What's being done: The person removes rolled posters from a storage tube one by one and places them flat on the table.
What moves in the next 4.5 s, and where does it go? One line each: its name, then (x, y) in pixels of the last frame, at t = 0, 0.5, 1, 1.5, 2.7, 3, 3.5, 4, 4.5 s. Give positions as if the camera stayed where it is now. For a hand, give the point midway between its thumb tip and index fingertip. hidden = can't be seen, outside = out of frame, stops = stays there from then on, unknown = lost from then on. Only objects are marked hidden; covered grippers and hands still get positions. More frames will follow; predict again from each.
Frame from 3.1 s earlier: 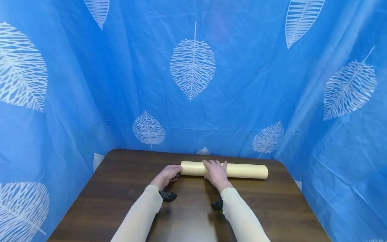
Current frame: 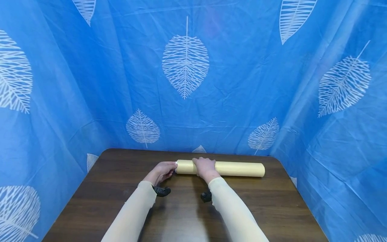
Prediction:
right hand: (197, 169) (197, 168) (197, 168) (197, 168) (186, 167) (181, 166) stops

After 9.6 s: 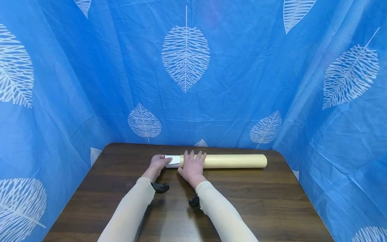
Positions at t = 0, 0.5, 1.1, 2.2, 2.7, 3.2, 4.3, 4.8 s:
rolled white poster: (173, 161) (172, 161) (170, 161) (169, 161) (168, 161) (167, 161) stops
left hand: (168, 159) (168, 160) (164, 160) (162, 162) (158, 159) (157, 158) (153, 159) (151, 159)

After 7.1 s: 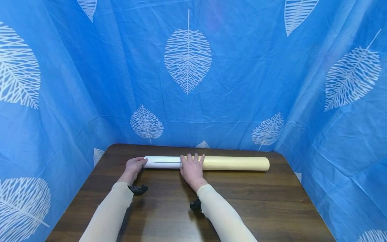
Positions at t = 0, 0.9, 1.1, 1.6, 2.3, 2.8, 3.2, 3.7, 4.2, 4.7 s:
left hand: (145, 161) (142, 161) (142, 161) (141, 161) (139, 161) stops

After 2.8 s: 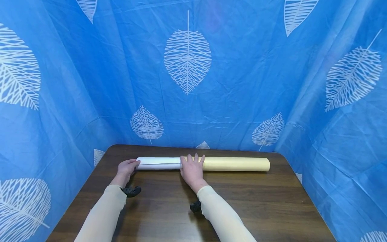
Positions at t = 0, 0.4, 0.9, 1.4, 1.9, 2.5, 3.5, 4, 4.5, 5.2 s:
rolled white poster: (159, 163) (158, 163) (157, 163) (156, 164) (155, 164) (154, 164) (151, 164) (150, 165) stops

